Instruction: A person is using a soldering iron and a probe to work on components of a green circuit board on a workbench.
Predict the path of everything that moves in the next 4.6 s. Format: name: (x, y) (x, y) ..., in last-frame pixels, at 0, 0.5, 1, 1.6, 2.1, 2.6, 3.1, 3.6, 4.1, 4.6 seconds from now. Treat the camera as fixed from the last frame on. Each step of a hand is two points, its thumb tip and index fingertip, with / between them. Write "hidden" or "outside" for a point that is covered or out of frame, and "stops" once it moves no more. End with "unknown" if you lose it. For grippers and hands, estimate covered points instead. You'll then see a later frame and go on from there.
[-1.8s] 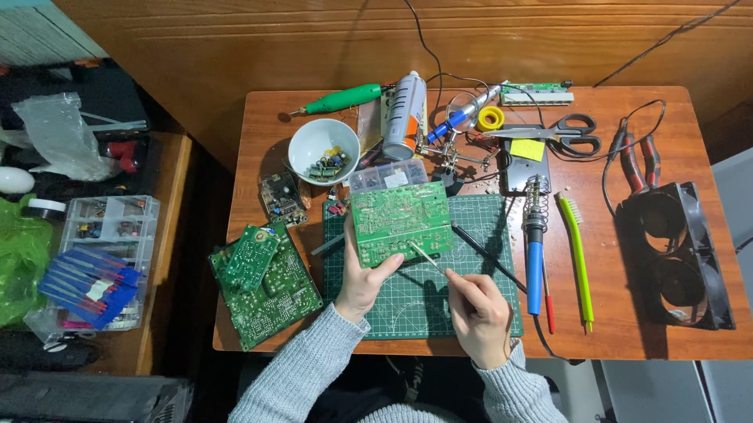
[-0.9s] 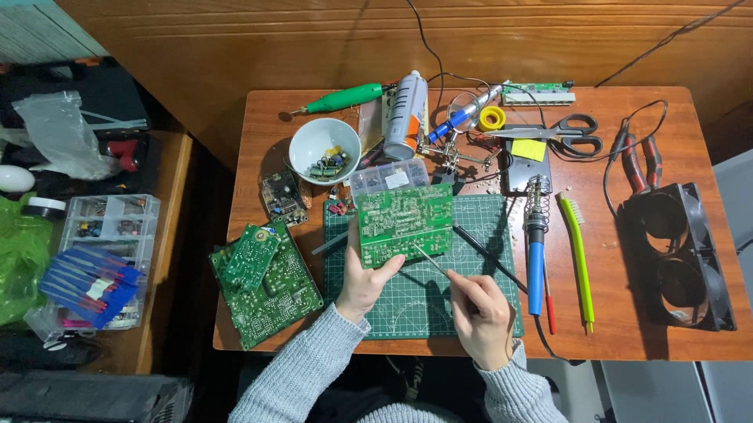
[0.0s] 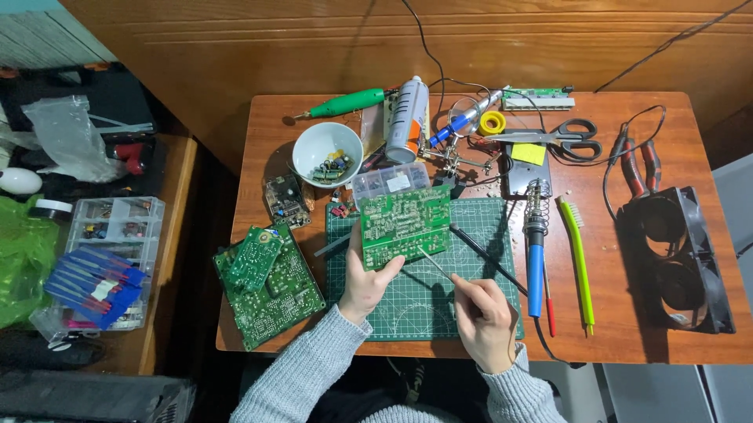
green rectangular circuit board: (405, 227) (405, 227) (405, 227) (405, 228) (417, 235) (409, 245) stops
left hand: (400, 257)/(357, 219) (400, 258)/(359, 219) (399, 256)/(360, 217) (401, 255)/(363, 215) (417, 266)/(385, 223) (410, 278)/(373, 239) (407, 277)/(369, 240) (408, 278)/(374, 241) (405, 277)/(367, 240) (405, 278)/(365, 239)
right hand: (458, 293)/(455, 275) (457, 292)/(453, 275) (456, 294)/(451, 278) (455, 294)/(451, 276) (459, 289)/(454, 271) (451, 294)/(447, 287) (450, 296)/(446, 291) (449, 296)/(448, 297) (463, 297)/(462, 298) (456, 299)/(455, 298)

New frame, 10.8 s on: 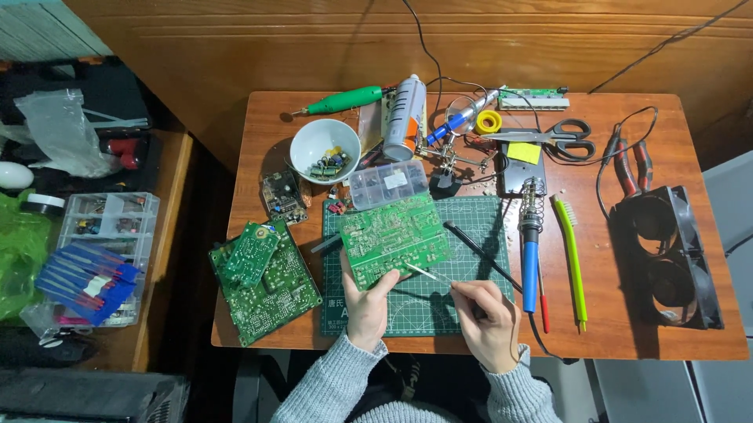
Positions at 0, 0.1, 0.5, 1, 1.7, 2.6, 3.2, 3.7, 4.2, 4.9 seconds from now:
green rectangular circuit board: (395, 240) (396, 240) (397, 241) (397, 241) (396, 241) (406, 240) (411, 246) (416, 265) (415, 259) (422, 271)
thin metal probe file with red handle: (444, 282) (444, 282) (448, 278) (449, 278) (443, 282) (453, 281) (467, 286) stops
left hand: (394, 273)/(350, 237) (395, 273)/(356, 236) (398, 273)/(356, 236) (397, 274)/(352, 237) (398, 275)/(354, 236) (398, 266)/(354, 228) (393, 261)/(355, 229) (387, 259)/(368, 234) (385, 258)/(370, 227) (378, 256)/(376, 224)
right hand: (455, 294)/(452, 287) (455, 294)/(452, 287) (459, 290)/(456, 283) (459, 291)/(455, 283) (454, 295)/(451, 285) (466, 292)/(460, 288) (463, 293)/(465, 284) (472, 291)/(482, 272) (464, 290)/(465, 295) (463, 289)/(467, 274)

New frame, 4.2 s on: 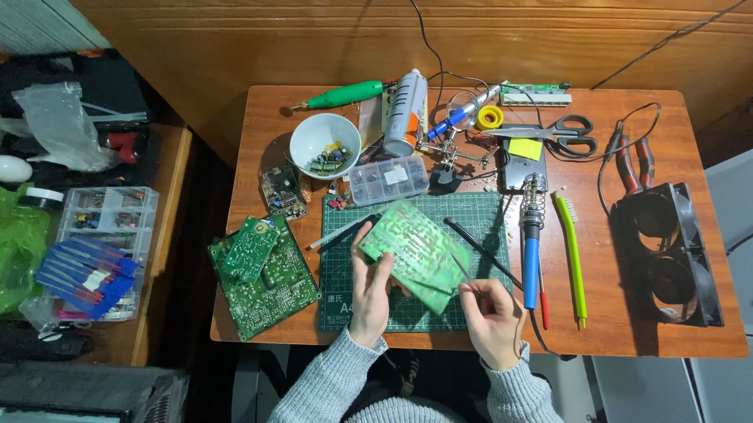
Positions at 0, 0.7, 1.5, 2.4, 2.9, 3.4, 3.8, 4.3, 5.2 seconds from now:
green rectangular circuit board: (415, 255) (422, 267) stops
left hand: (384, 253)/(370, 223) (378, 252)/(375, 220) (381, 260)/(380, 223) (388, 266)/(382, 225) (390, 266)/(385, 224) (397, 274)/(386, 225) stops
right hand: (464, 287)/(464, 292) (463, 286)/(467, 270) (462, 285)/(467, 270) (468, 284)/(474, 269) stops

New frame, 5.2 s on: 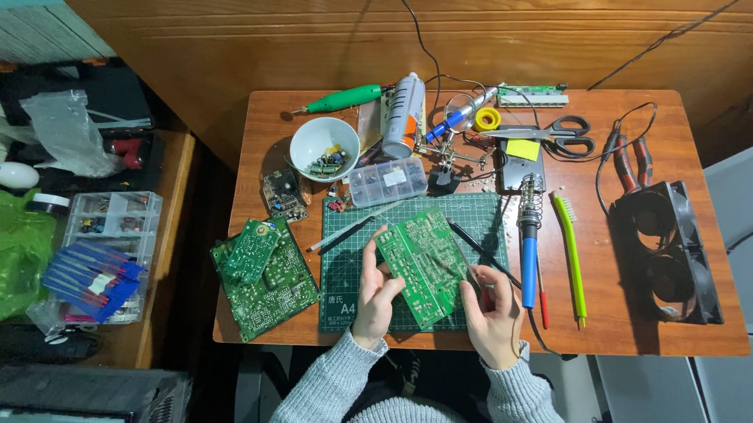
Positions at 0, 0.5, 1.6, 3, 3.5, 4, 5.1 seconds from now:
green rectangular circuit board: (424, 267) (424, 266) (425, 281) (431, 262) (417, 253) (406, 243) (391, 243)
thin metal probe file with red handle: (475, 280) (476, 279) (480, 273) (478, 277) (476, 280) (455, 280) (443, 276)
left hand: (399, 277)/(386, 226) (404, 286)/(387, 225) (416, 278)/(406, 248) (405, 275)/(390, 240) (393, 265)/(371, 233) (385, 261)/(345, 243) (383, 258)/(353, 237)
right hand: (466, 284)/(473, 271) (467, 284)/(475, 270) (472, 282)/(478, 273) (463, 287)/(477, 265) (459, 287)/(472, 262) (452, 293)/(453, 281) (454, 288)/(454, 277)

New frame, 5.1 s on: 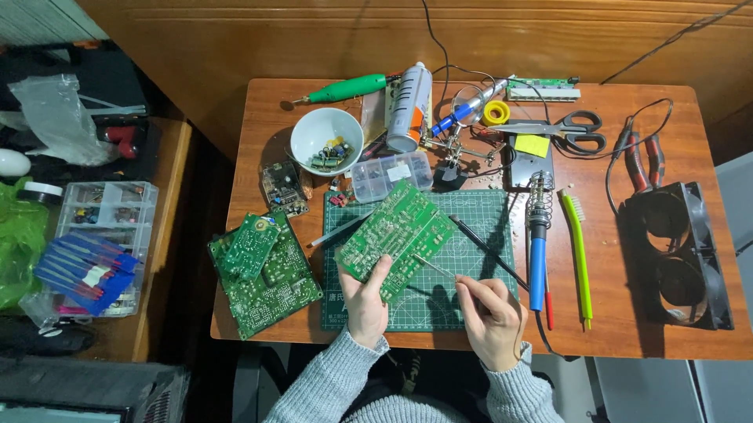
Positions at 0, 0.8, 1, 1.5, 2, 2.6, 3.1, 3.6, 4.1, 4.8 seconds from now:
green rectangular circuit board: (395, 241) (395, 241) (395, 241) (396, 241) (404, 244) (422, 253) (426, 262) (402, 243) (389, 243) (385, 243)
thin metal probe file with red handle: (448, 275) (447, 272) (447, 273) (444, 272) (443, 272) (469, 293) (476, 276) (452, 262) (444, 271) (454, 266)
left hand: (387, 256)/(356, 233) (386, 256)/(352, 231) (386, 255)/(344, 236) (386, 255)/(351, 232) (393, 257)/(365, 234) (405, 271)/(391, 248) (393, 278)/(398, 260) (384, 248)/(366, 224) (380, 252)/(346, 226) (376, 250)/(357, 223)
right hand: (459, 288)/(460, 277) (459, 291)/(460, 273) (459, 290)/(460, 273) (457, 290)/(457, 273) (455, 291)/(454, 273) (453, 296)/(456, 281) (455, 268)/(457, 268) (472, 268)/(457, 257) (462, 280)/(455, 269) (468, 276)/(463, 267)

